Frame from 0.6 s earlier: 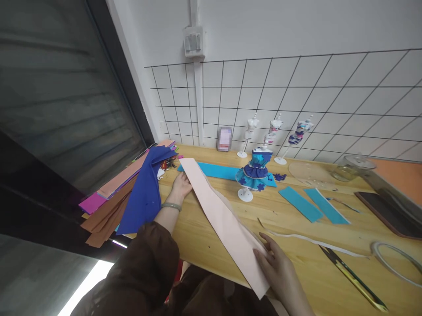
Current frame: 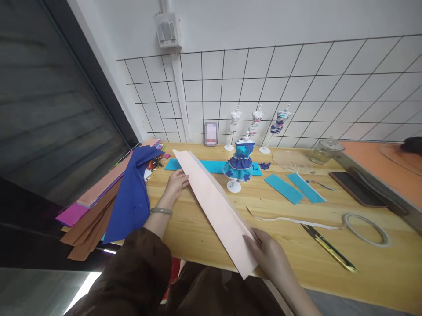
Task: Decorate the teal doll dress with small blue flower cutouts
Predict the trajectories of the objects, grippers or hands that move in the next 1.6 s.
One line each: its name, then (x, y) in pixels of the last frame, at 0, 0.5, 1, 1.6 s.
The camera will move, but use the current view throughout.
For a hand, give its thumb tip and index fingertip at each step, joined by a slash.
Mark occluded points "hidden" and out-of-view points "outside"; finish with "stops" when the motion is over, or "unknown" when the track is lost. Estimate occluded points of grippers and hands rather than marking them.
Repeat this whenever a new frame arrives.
left hand: (191, 176)/(188, 170) (215, 204)/(219, 202) (227, 216)/(237, 215) (232, 217)/(240, 219)
right hand: (248, 237)/(245, 237) (251, 227)/(253, 242) (253, 226)/(259, 240) (253, 225)/(257, 239)

